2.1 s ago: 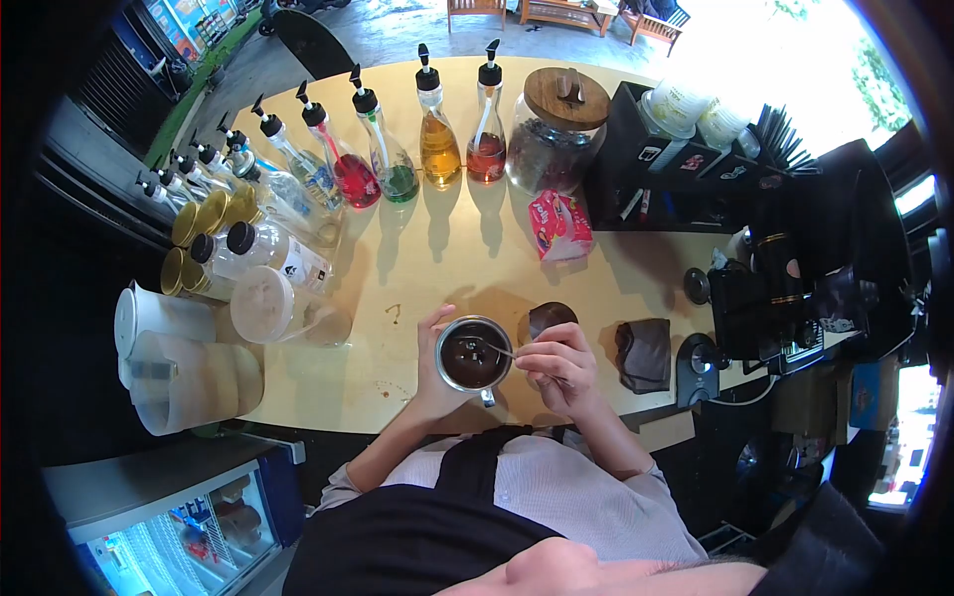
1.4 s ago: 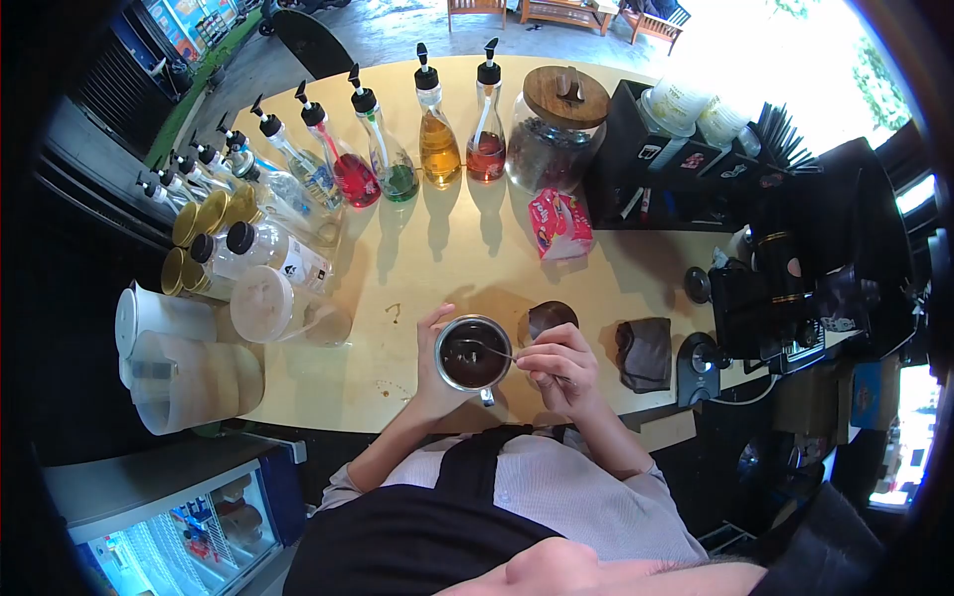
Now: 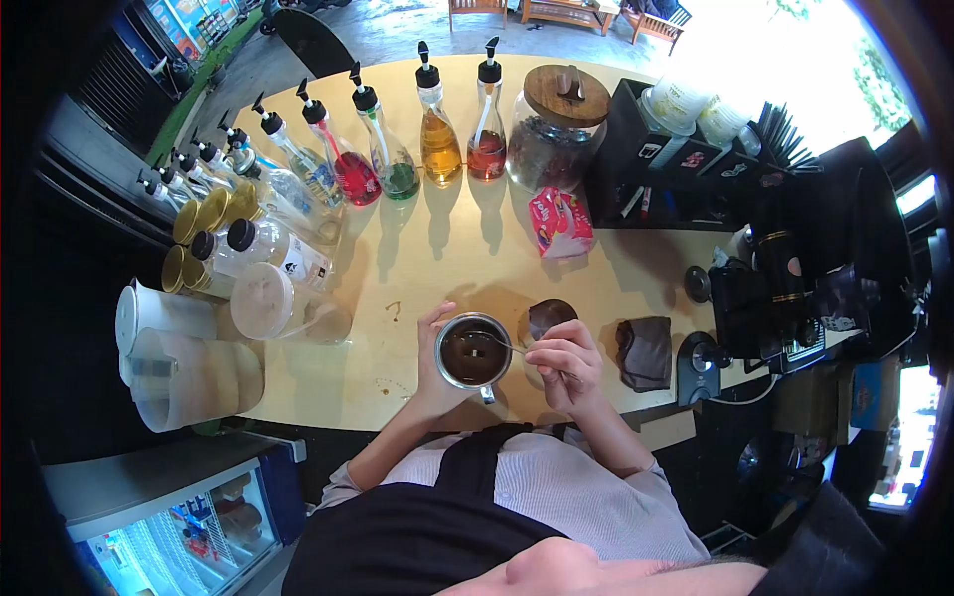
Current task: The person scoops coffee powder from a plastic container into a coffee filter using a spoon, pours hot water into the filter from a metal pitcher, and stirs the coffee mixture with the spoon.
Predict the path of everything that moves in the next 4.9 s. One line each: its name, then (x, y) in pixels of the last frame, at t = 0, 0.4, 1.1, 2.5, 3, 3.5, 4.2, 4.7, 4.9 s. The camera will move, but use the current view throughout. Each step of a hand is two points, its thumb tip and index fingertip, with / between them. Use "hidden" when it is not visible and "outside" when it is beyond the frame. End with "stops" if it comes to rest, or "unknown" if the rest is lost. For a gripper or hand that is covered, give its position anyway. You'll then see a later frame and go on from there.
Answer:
metal spoon: (513, 347) (507, 349) (507, 353) (513, 353) (507, 358) (516, 359) (509, 363) (505, 368) (496, 378)
left hand: (498, 371)/(467, 326) (498, 371)/(466, 325) (499, 371)/(466, 324) (498, 372)/(467, 326) (498, 372)/(467, 324) (493, 368)/(451, 307) (495, 366)/(453, 309) (500, 369)/(453, 306) (500, 371)/(462, 321)
right hand: (531, 364)/(528, 354) (526, 367)/(524, 357) (525, 370)/(523, 359) (524, 374)/(523, 363) (522, 376)/(520, 365) (520, 383)/(521, 370) (512, 387)/(511, 374) (512, 391)/(509, 379) (503, 403)/(500, 390)

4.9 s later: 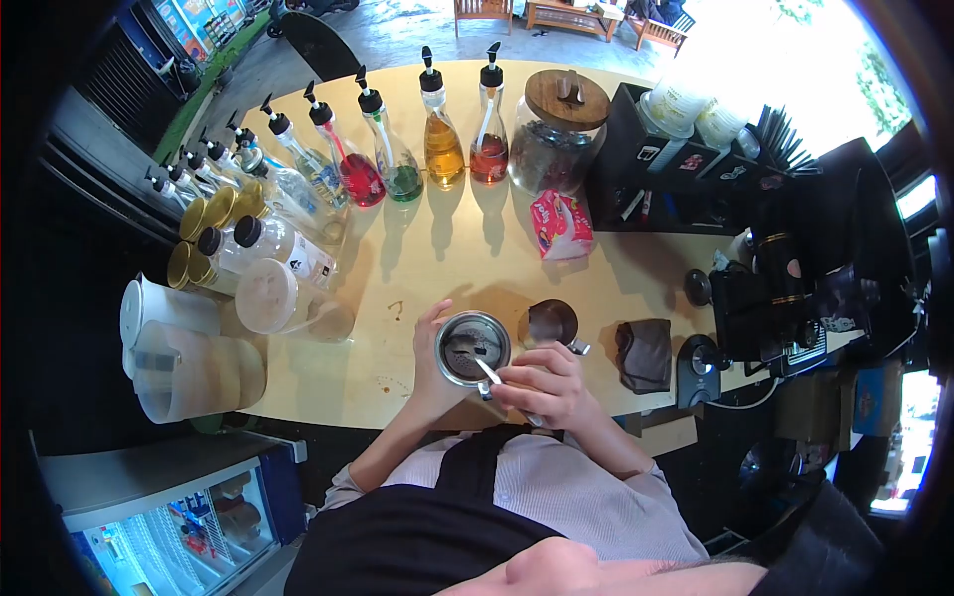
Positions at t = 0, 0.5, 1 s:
metal spoon: (493, 374) (517, 373) (512, 376)
right hand: (501, 399)/(497, 385) (523, 393)/(519, 385) (518, 397)/(516, 393)

